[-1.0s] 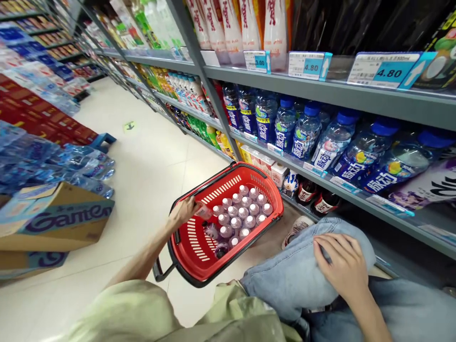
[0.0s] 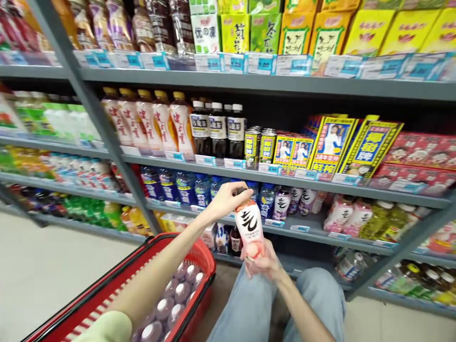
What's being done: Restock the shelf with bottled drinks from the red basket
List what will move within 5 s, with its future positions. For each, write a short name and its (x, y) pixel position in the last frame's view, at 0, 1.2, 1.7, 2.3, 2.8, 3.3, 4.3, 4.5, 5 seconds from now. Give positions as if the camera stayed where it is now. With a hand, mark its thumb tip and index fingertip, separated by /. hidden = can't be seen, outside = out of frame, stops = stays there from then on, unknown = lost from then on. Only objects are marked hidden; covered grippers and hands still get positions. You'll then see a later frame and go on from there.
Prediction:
pink and white peach drink bottle: (250, 231) (307, 229) (299, 226) (304, 224) (300, 223) (298, 225) stops
left hand: (253, 191)/(246, 200) (305, 220)/(306, 233) (294, 210)/(283, 227) (299, 210)/(289, 226) (296, 210)/(286, 225) stops
right hand: (253, 261)/(245, 253) (314, 220)/(300, 222) (304, 214)/(289, 221) (317, 213)/(295, 220) (314, 213)/(292, 217) (311, 214)/(289, 219) stops

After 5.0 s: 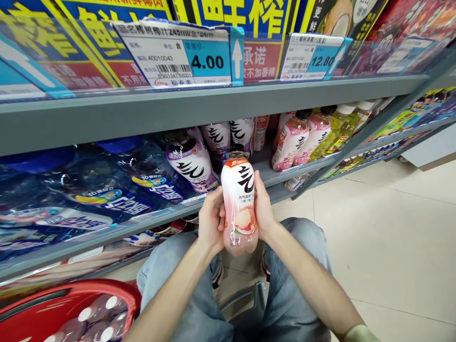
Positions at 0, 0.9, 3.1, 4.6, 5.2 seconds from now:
pink and white peach drink bottle: (239, 204) (239, 203) (231, 204) (241, 232) (234, 237)
left hand: (224, 186)/(221, 210) (224, 186)/(219, 213) (234, 206)/(217, 178) (214, 197)/(235, 176) (211, 196)/(230, 181)
right hand: (256, 172)/(219, 195) (253, 173)/(221, 197) (235, 194)/(225, 198) (247, 190)/(214, 234) (242, 194)/(211, 237)

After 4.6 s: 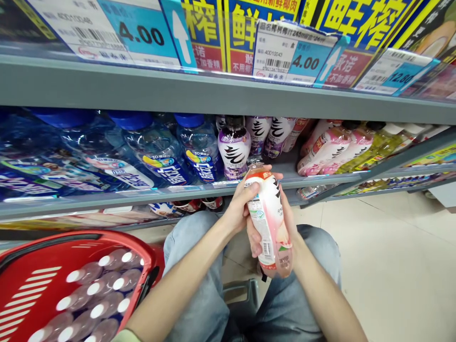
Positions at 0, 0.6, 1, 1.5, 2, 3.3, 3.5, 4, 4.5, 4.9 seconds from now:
pink and white peach drink bottle: (269, 220) (262, 223) (261, 223) (258, 220) (264, 224) (254, 223) (255, 219) (254, 213) (237, 211) (238, 200)
left hand: (259, 182)/(271, 168) (255, 180)/(268, 172) (250, 173)/(267, 173) (249, 168)/(264, 174) (256, 173)/(270, 177) (251, 171)/(259, 179) (261, 174)/(261, 178) (269, 187)/(263, 175) (207, 180)/(226, 162) (214, 181)/(227, 170)
right hand: (275, 184)/(242, 217) (270, 187)/(238, 218) (270, 182)/(234, 205) (266, 187)/(232, 208) (270, 190)/(237, 216) (265, 190)/(232, 208) (267, 190)/(237, 204) (269, 192)/(251, 190) (244, 246)/(246, 195) (251, 216)/(254, 197)

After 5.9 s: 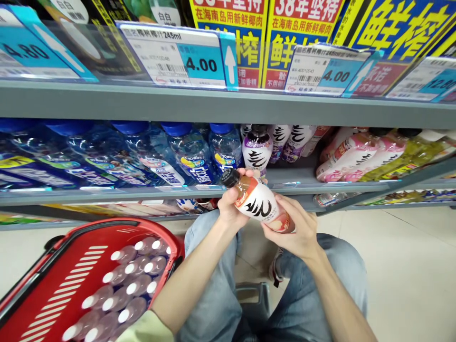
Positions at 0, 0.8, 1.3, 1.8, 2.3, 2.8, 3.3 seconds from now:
pink and white peach drink bottle: (258, 201) (252, 212) (253, 228) (277, 205) (331, 152) (325, 139) (330, 144)
left hand: (234, 188)/(241, 175) (220, 189)/(237, 176) (216, 202)/(247, 185) (291, 231)/(281, 175) (343, 168)/(333, 134) (331, 154)/(322, 116) (321, 150)/(342, 123)
right hand: (267, 221)/(273, 196) (261, 254)/(261, 209) (272, 261)/(255, 216) (309, 209)/(286, 205) (322, 175)/(305, 172) (302, 183)/(289, 193) (296, 185)/(285, 196)

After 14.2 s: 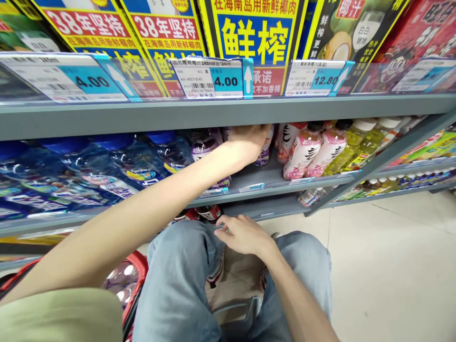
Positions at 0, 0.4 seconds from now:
left hand: (264, 138)/(267, 122) (251, 152)/(258, 134)

